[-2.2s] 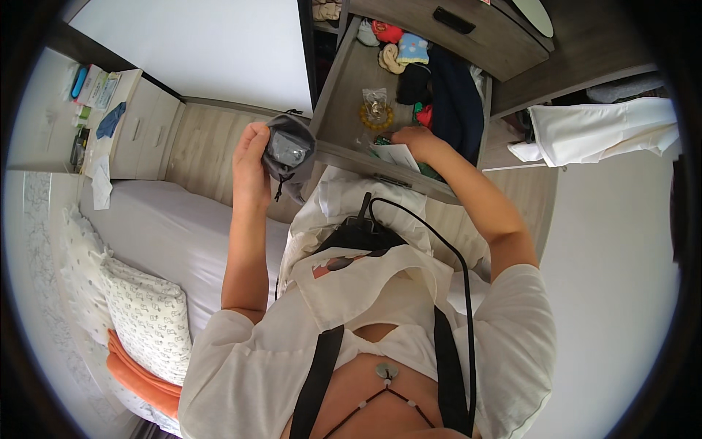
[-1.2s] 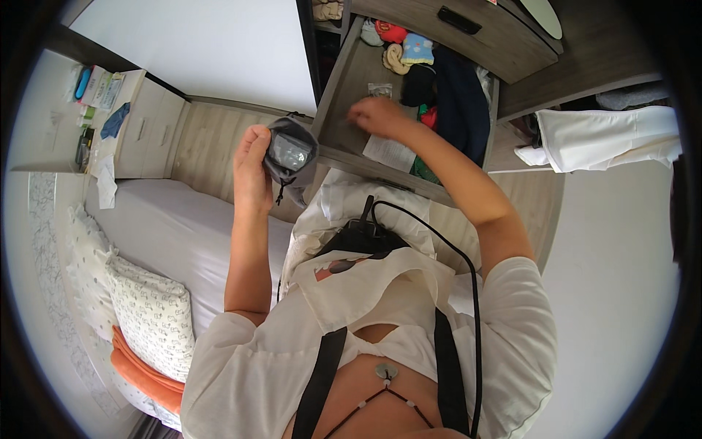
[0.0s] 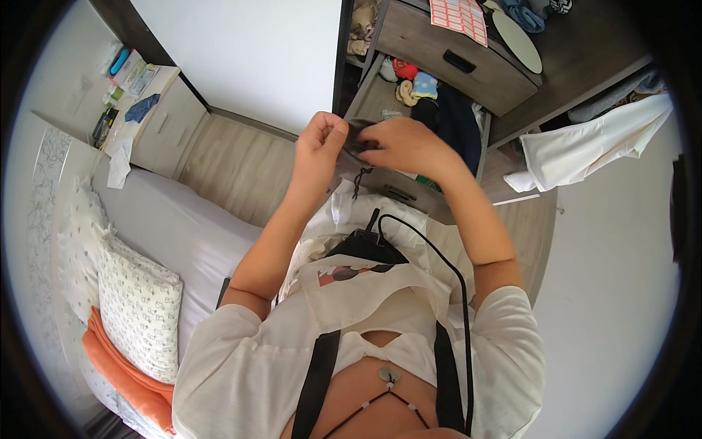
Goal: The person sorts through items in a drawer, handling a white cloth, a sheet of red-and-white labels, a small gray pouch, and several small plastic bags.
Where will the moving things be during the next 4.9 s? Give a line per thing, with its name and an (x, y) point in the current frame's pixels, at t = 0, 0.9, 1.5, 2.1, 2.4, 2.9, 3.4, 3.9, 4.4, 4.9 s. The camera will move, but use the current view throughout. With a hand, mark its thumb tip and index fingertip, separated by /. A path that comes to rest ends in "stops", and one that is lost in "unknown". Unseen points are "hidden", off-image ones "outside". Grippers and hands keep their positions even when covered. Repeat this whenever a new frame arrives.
gray drawstring pouch: (353, 148) (377, 156) (390, 161) (395, 178) (395, 153) (431, 151) (416, 148) (420, 153) (418, 179) (405, 192)
left hand: (345, 124)/(346, 131) (361, 116)/(365, 122) (385, 130)/(388, 135) (395, 113)/(399, 120) (405, 113)/(408, 122) (389, 118)/(389, 131) (354, 82)/(351, 103) (340, 75)/(346, 96) (399, 106)/(410, 88) (435, 149)/(438, 141)
right hand: (371, 152)/(373, 147) (407, 129)/(399, 113) (397, 152)/(396, 139) (412, 161)/(420, 130) (410, 151)/(425, 128) (461, 119)/(457, 122) (501, 129)/(495, 153) (529, 129)/(514, 143) (496, 130)/(495, 115) (467, 127)/(477, 90)

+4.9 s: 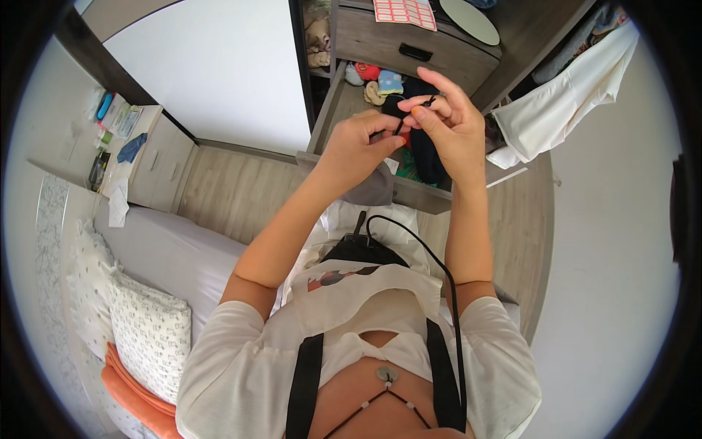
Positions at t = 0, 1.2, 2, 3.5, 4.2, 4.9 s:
left hand: (396, 138)/(399, 130) (364, 107)/(374, 119) (372, 124)/(378, 125) (367, 149)/(370, 139) (368, 146)/(373, 143) (368, 158)/(369, 152)
right hand: (418, 109)/(423, 73) (394, 158)/(394, 150) (381, 150)/(385, 145) (386, 154)/(388, 151) (386, 155)/(388, 146) (394, 152)/(395, 148)

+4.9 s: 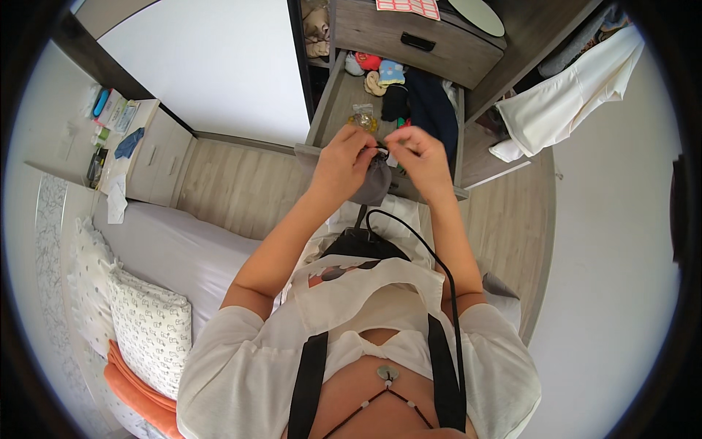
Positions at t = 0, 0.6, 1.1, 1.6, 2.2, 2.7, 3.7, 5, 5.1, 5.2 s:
gray drawstring pouch: (373, 181) hidden hidden (364, 158) (384, 139) outside hidden hidden hidden hidden
small clear plastic bags: hidden hidden hidden hidden hidden hidden (342, 151) (338, 155) (340, 154) (347, 125)
white paper slip: hidden (382, 145) (382, 145) (382, 145) (382, 145) (382, 145) (367, 155) (384, 148) stops
left hand: (370, 151)/(370, 144) (388, 180)/(389, 165) (388, 172)/(388, 170) (326, 103)/(336, 93) (356, 93)/(350, 73) (321, 100)/(327, 96) (338, 163)/(330, 165) (336, 175)/(329, 174) stops
right hand: (396, 144)/(397, 140) (392, 158)/(389, 151) (442, 135)/(449, 132) (366, 190)/(374, 133) (407, 152)/(405, 137) (445, 8)/outside (377, 170)/(381, 158) (350, 176)/(342, 161) (349, 175)/(344, 163) (352, 149)/(350, 144)

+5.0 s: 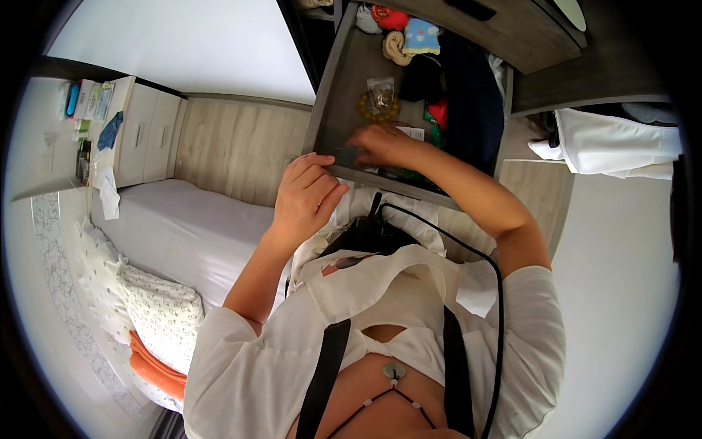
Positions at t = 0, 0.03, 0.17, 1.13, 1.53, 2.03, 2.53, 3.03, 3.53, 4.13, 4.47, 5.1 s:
small clear plastic bags: (347, 155) (349, 153) (358, 119) (416, 85) (401, 94) (401, 123) (403, 123) (411, 119) (396, 124) (385, 125) (389, 123) (360, 126)
left hand: (344, 187)/(335, 187) (344, 187)/(335, 187) (342, 187)/(333, 187) (408, 113)/(398, 101) (387, 95)/(383, 89) (383, 107)/(380, 94) (382, 105)/(391, 96) (378, 96)/(390, 92) (376, 94)/(391, 91) (357, 93)/(382, 87) (366, 95)/(380, 88) (350, 93)/(358, 92)
right hand: (361, 163)/(352, 144) (360, 162)/(353, 146) (364, 133)/(362, 125) (425, 76)/(411, 76) (413, 91)/(412, 78) (413, 109)/(416, 93) (420, 100)/(419, 102) (431, 90)/(429, 87) (410, 116)/(412, 93) (396, 129)/(401, 90) (403, 114)/(413, 81) (457, 145)/(473, 98)

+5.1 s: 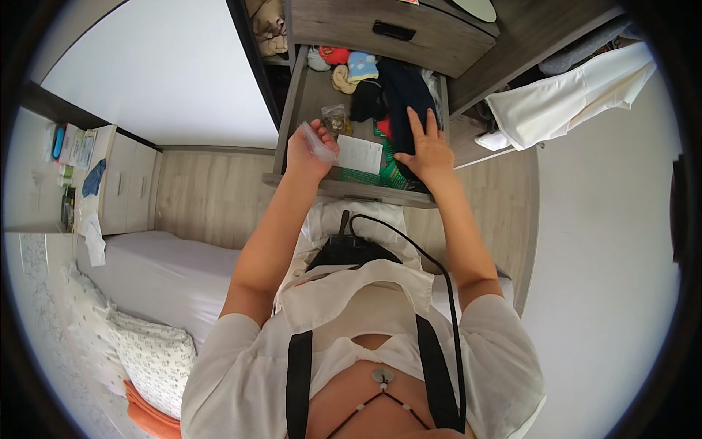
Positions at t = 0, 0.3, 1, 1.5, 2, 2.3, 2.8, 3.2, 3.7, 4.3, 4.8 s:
small clear plastic bags: (318, 144) (316, 146) (315, 152) (311, 161) (302, 162) (305, 164) (309, 168) (306, 161) (299, 159) (301, 155) (303, 154)
navy fabric item: (408, 104) (405, 91) (369, 130) (348, 131) (342, 126) (342, 127) (341, 126) (337, 123) stops
tan rolled socks: hidden hidden (409, 104) (399, 101) (394, 100) (389, 99) (381, 67) (385, 62) stops
red rolled socks: (385, 127) (385, 127) (385, 127) (385, 127) (385, 127) (385, 127) (393, 95) (399, 73) (405, 76) stops
green printed packet: (392, 170) (392, 170) (392, 170) (392, 170) (392, 170) (392, 170) (392, 170) (392, 170) (406, 158) (402, 174) (401, 183)
left hand: (309, 124)/(315, 122) (306, 124)/(315, 123) (320, 115)/(334, 125) (317, 119)/(330, 123) (304, 118)/(324, 113) (307, 119)/(328, 112) (310, 121)/(326, 117) (303, 116)/(321, 113) (297, 115)/(314, 109) stops
right hand: (408, 153)/(413, 108) (435, 121)/(418, 96) (399, 146)/(388, 113) (414, 113)/(419, 96) (402, 129)/(407, 96) (391, 134)/(386, 101) (396, 85)/(391, 78) (413, 94)/(399, 76) (394, 122)/(390, 110) (402, 153)/(400, 135) (391, 177)/(397, 164)

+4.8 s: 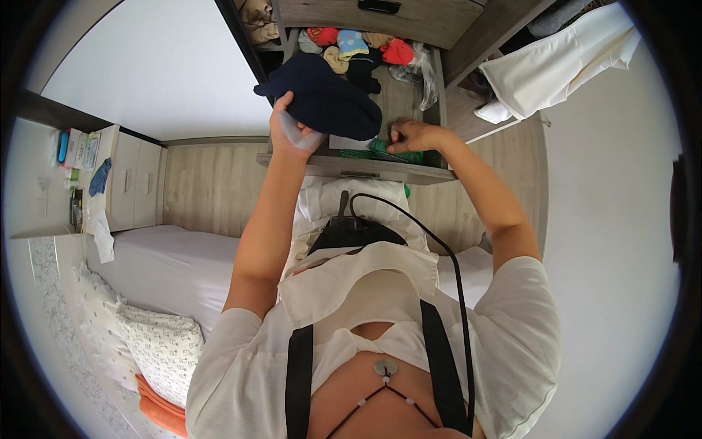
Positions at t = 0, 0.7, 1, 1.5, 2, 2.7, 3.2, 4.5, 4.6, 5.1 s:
small clear plastic bags: (297, 133) (280, 137) (270, 134) (273, 136) (270, 134) (272, 136) stops
navy fabric item: (322, 99) (305, 96) (297, 92) stops
white paper slip: (350, 144) (350, 144) (349, 136) (350, 144) (373, 112) (401, 106) (392, 106) (398, 106) stops
green printed packet: (395, 153) (392, 152) (389, 148) (389, 148) (389, 148) (389, 148) (389, 148) (379, 156) (381, 156) (393, 151)
left hand: (290, 92)/(304, 90) (269, 93)/(281, 87) (256, 95)/(266, 92) (258, 95)/(270, 93) (256, 95)/(266, 91) (257, 96)/(269, 91) (260, 95)/(272, 90) stops
right hand: (391, 153)/(396, 140) (396, 153)/(393, 145) (366, 131)/(363, 110) (369, 139)/(369, 131) (401, 104)/(397, 99) (415, 101)/(411, 96) (403, 99)/(389, 87) (359, 155)/(358, 148) (362, 155)/(362, 147) (370, 130)/(364, 126)

